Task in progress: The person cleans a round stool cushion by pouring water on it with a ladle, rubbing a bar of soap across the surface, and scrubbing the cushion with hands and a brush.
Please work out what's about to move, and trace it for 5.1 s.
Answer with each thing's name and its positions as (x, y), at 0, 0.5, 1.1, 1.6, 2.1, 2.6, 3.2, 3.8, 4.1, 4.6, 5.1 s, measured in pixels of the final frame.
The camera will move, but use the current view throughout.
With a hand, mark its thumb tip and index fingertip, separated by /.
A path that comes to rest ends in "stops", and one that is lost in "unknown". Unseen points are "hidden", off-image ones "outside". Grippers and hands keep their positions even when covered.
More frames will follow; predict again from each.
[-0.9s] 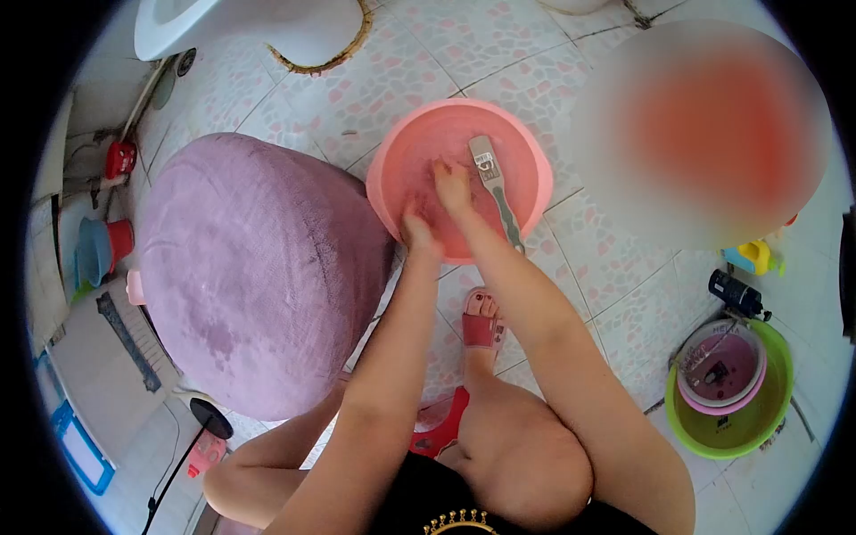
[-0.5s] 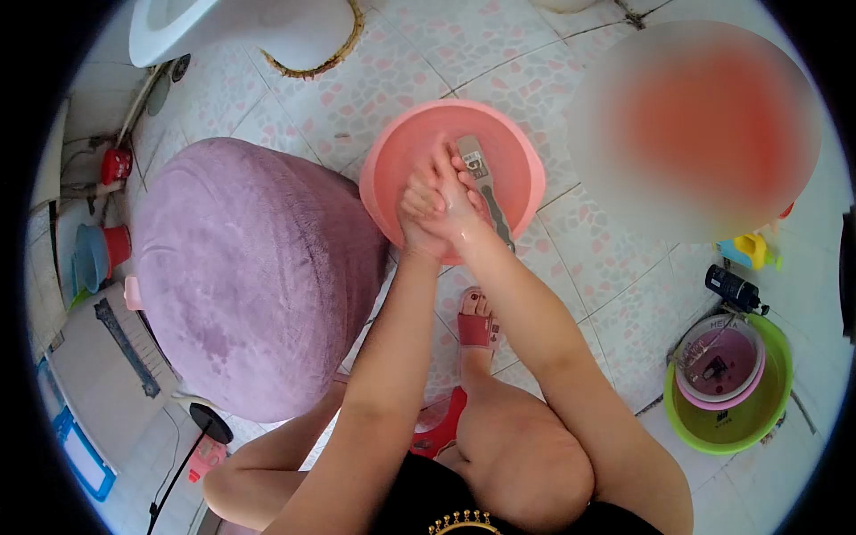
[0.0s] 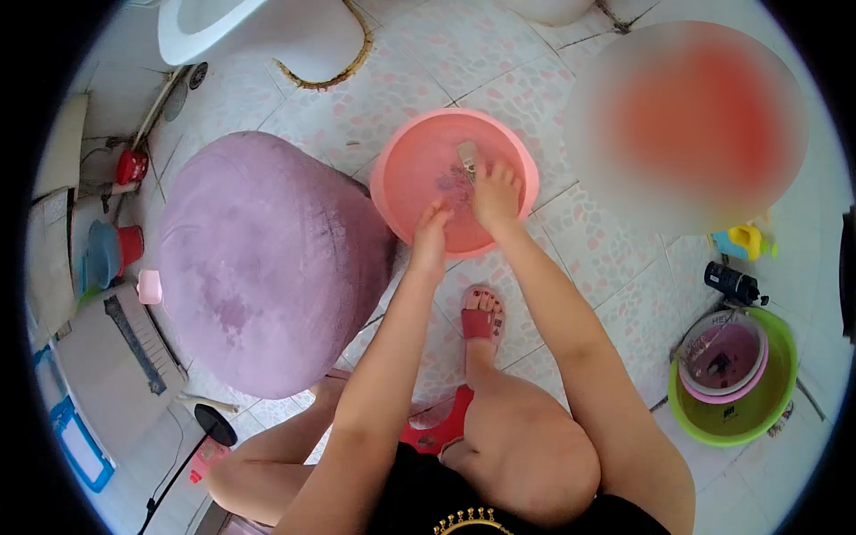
grey-handled scrub brush: (479, 181) (424, 170) (217, 376) (182, 327) (243, 394) (177, 251) (233, 392) (167, 404) (201, 443) (226, 481) (230, 498)
left hand: (443, 208)/(445, 198) (386, 353)/(397, 318) (275, 370)/(210, 350) unknown
right hand: (481, 182)/(480, 151) (428, 167)/(432, 128) (239, 350)/(210, 317) (205, 307)/(180, 275) (285, 388)/(245, 363) (193, 227)/(177, 193) (222, 363)/(228, 309) (190, 378)/(154, 333) (198, 395)/(191, 382) (225, 462)/(207, 389) (231, 483)/(206, 407)

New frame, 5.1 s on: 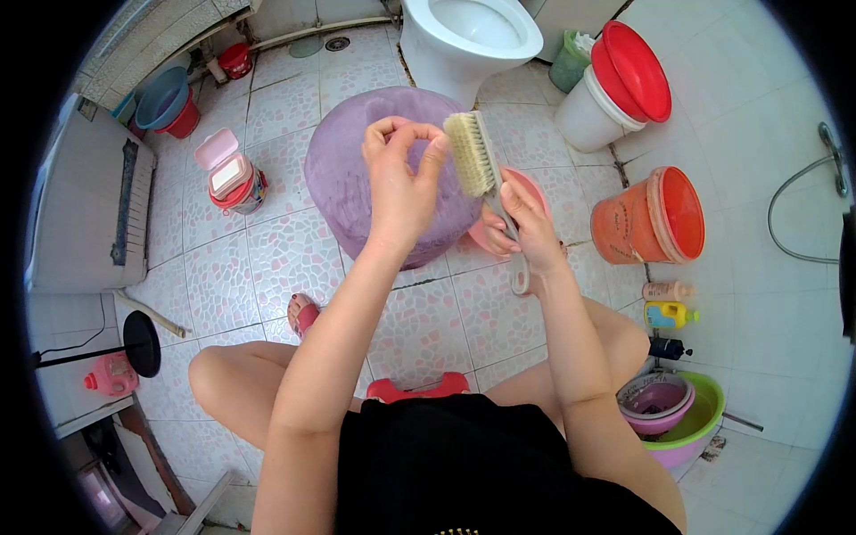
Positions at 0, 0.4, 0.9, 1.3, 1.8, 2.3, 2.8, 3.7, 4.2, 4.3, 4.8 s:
grey-handled scrub brush: (491, 194) (498, 204) (496, 210) (496, 208) (540, 188) (516, 240) (513, 217) (536, 197) (451, 138) (405, 123) (263, 200)
left hand: (443, 143)/(436, 138) (453, 160)/(442, 152) (457, 160)/(445, 156) (450, 162)/(441, 158) (476, 281)/(469, 269) (488, 274)/(487, 248) (488, 239)/(482, 216) (527, 221)/(534, 204) (293, 188)/(311, 176) (257, 198)/(271, 184) (209, 191)/(205, 195)
right hand: (510, 182)/(482, 160) (518, 192)/(487, 167) (514, 201)/(484, 174) (517, 198)/(487, 173) (555, 181)/(535, 161) (514, 234)/(523, 222) (509, 222)/(519, 208) (535, 196)/(546, 177) (448, 139)/(457, 110) (400, 128)/(408, 108) (270, 185)/(260, 196)

